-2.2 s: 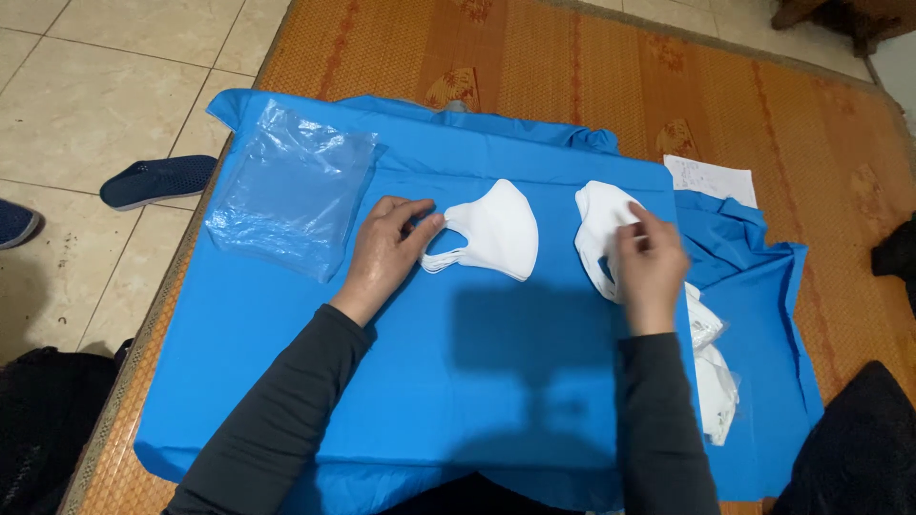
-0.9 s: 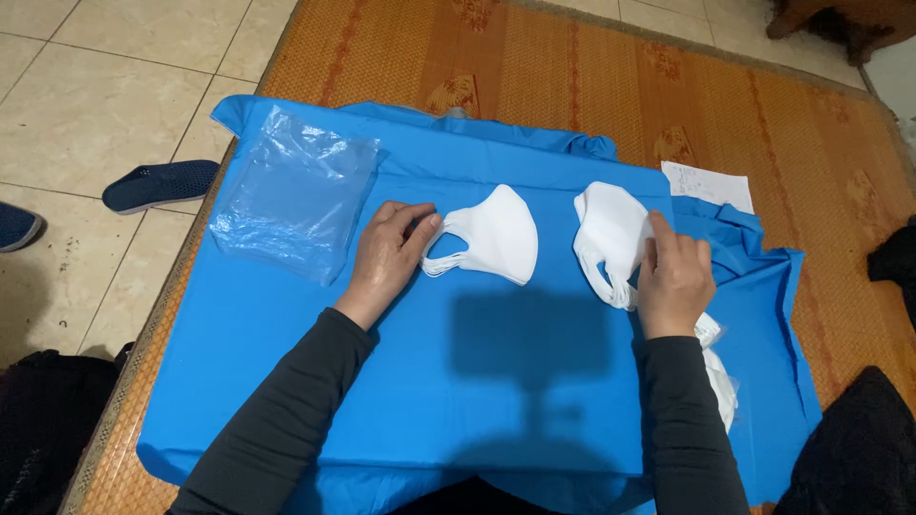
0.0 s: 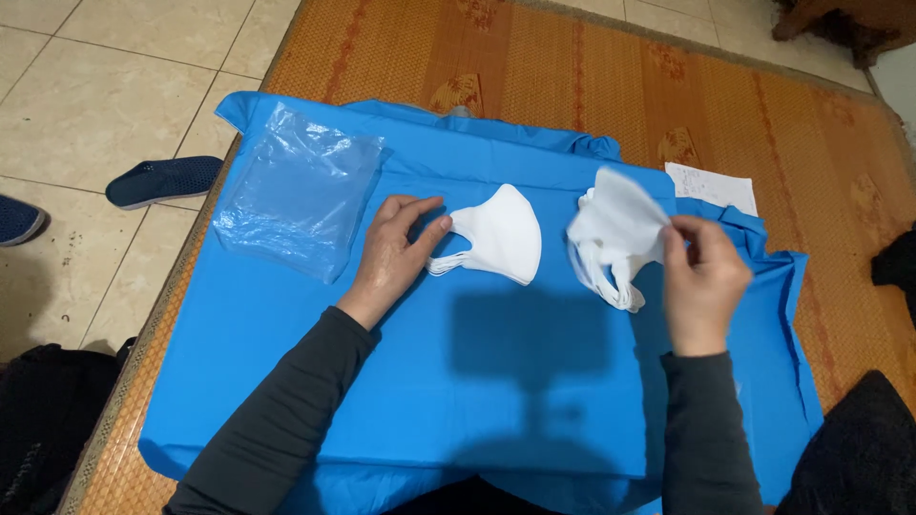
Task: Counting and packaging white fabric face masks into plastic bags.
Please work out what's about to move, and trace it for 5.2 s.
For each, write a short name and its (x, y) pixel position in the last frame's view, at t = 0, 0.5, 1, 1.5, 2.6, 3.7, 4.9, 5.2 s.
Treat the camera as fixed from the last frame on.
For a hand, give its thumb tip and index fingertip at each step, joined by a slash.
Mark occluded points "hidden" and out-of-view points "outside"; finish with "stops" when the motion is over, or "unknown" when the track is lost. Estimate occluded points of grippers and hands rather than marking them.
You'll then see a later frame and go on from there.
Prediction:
white fabric face mask: (623, 215) (515, 220) (498, 226) (497, 228) (501, 234) hidden hidden hidden
white fabric face mask: hidden (625, 228) (625, 228) (625, 228) (620, 229) (512, 218) (497, 228) (501, 232)
left hand: (454, 235)/(449, 191) (443, 228)/(446, 189) (437, 239)/(444, 217) (428, 238)/(440, 225) (445, 226)/(437, 213) (437, 221)/(444, 194) (434, 241)/(442, 218) (448, 231)/(440, 209)
right hand: (636, 237)/(645, 220) (561, 241)/(574, 210) (537, 241)/(529, 222) (536, 249)/(517, 233) (622, 253)/(658, 215) (552, 238)/(567, 205) (531, 246)/(519, 226) (567, 242)/(565, 221)

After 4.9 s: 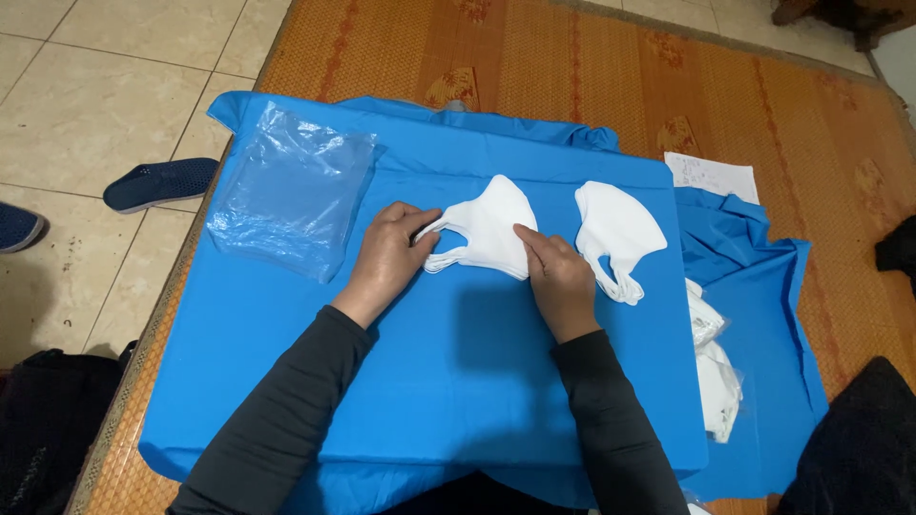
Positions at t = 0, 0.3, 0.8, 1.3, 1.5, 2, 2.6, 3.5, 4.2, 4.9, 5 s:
white fabric face mask: (623, 225) (623, 225) (623, 225) (620, 225) (625, 210) (517, 218) (504, 225) stops
left hand: (432, 238)/(440, 215) (446, 228)/(438, 206) (444, 222)/(438, 208) (444, 224)/(437, 207) (444, 221)/(436, 199) (457, 238)/(453, 189) (450, 239)/(452, 208) (452, 232)/(445, 204) stops
right hand: (530, 242)/(517, 223) (565, 238)/(564, 217) (627, 247)/(661, 213) (648, 239)/(654, 224) (668, 222)/(669, 213) (561, 244)/(577, 205) (540, 242)/(534, 217) (543, 238)/(535, 218) (629, 244)/(674, 204) (632, 241)/(663, 209) (639, 241)/(661, 207)

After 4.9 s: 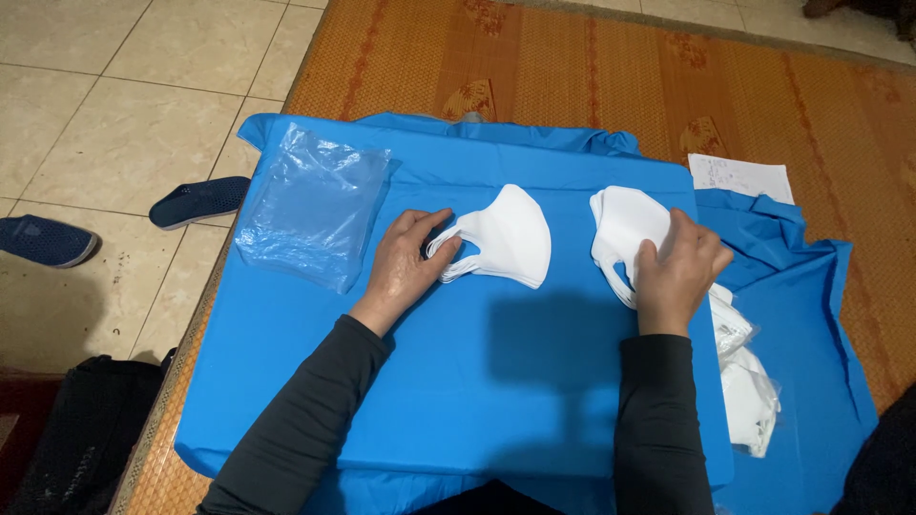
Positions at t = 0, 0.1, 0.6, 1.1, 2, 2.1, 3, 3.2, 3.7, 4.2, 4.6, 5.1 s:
white fabric face mask: (635, 226) (636, 226) (630, 228) (629, 229) (515, 224) (511, 225) (504, 233) stops
left hand: (460, 243)/(451, 214) (459, 242)/(449, 214) (458, 243)/(448, 209) (459, 243)/(448, 209) (443, 233)/(448, 205) (446, 238)/(450, 213) (436, 246)/(453, 224) (445, 245)/(449, 219) (456, 233)/(444, 213) stops
right hand: (644, 245)/(673, 212) (650, 246)/(671, 211) (651, 240)/(665, 202) (653, 240)/(662, 214) (556, 235)/(556, 213) (551, 235)/(547, 213) (540, 243)/(524, 230) (542, 243)/(530, 226) (646, 241)/(672, 207) (647, 245)/(666, 221) (647, 245)/(668, 209) (659, 246)/(668, 235)

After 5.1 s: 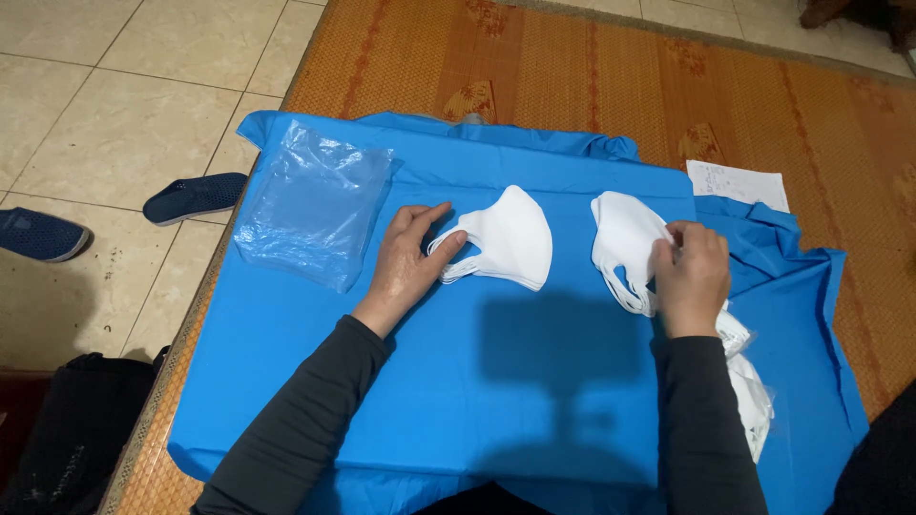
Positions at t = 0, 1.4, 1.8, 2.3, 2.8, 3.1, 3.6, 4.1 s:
white fabric face mask: (634, 232) (508, 232) stops
left hand: (465, 234)/(449, 207) (443, 245)/(457, 222) (443, 242)/(454, 220) (456, 235)/(447, 209) stops
right hand: (661, 246)/(671, 235) (545, 254)/(530, 236) (546, 253)/(532, 235) (650, 251)/(674, 211) stops

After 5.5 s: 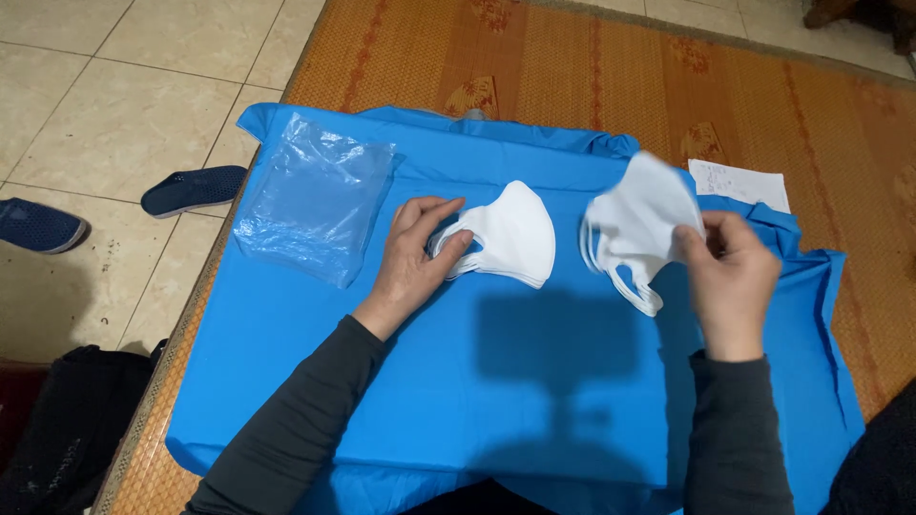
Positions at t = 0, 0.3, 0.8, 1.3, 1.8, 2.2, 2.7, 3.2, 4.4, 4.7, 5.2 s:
white fabric face mask: (646, 212) (551, 220) (518, 223) (511, 228) (512, 227) (515, 231) (515, 231) (515, 231) hidden hidden hidden
white fabric face mask: hidden (639, 232) (639, 232) (639, 232) (639, 232) (639, 232) (639, 232) (638, 232) (516, 227) stops
left hand: (471, 237)/(463, 202) (491, 264)/(469, 188) (456, 237)/(460, 211) (446, 236)/(457, 217) (453, 237)/(453, 213) (460, 228)/(449, 206) (459, 223)/(449, 207) (458, 223)/(447, 201) (455, 238)/(459, 212) stops
right hand: (685, 234)/(694, 224) (587, 249)/(590, 234) (554, 245)/(566, 213) (544, 249)/(536, 229) (545, 248)/(541, 227) (650, 240)/(662, 210) (648, 255)/(675, 215) (660, 249)/(671, 229) (551, 246)/(554, 217) (544, 246)/(534, 225) (546, 246)/(540, 225)

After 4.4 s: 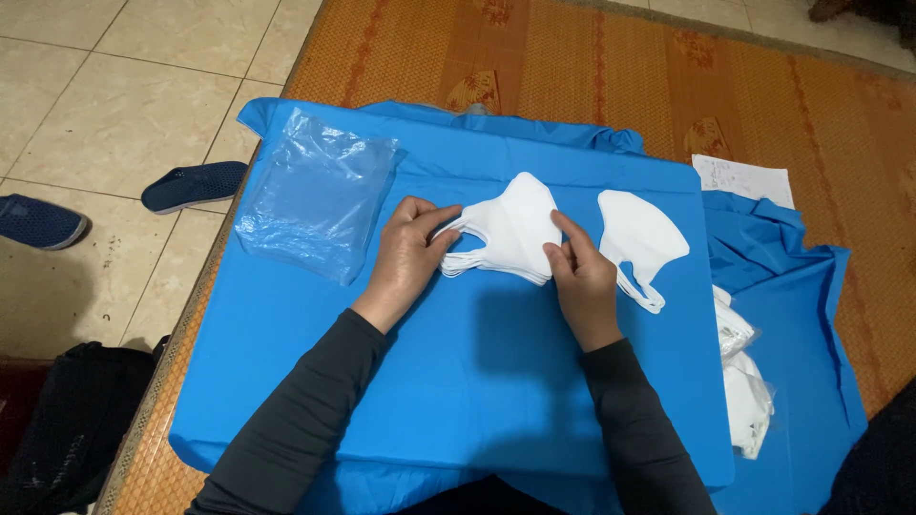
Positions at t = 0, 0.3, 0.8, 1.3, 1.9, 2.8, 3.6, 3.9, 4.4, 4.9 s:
white fabric face mask: (643, 233) (643, 233) (643, 233) (643, 233) (638, 225) (539, 214) (516, 224) stops
left hand: (457, 235)/(461, 210) (451, 237)/(463, 216) (453, 236)/(456, 212) (459, 221)/(448, 199) (459, 219)/(447, 201) (484, 246)/(471, 181) (454, 235)/(461, 211) (444, 231)/(457, 211) (463, 231)/(451, 202) (463, 221)/(448, 198)
right hand: (553, 244)/(556, 214) (546, 244)/(536, 223) (548, 244)/(542, 223) (652, 247)/(682, 202) (650, 250)/(673, 204) (583, 242)/(593, 193) (549, 242)/(544, 215) (548, 242)/(536, 222) (622, 216)/(637, 186) (653, 246)/(673, 199)

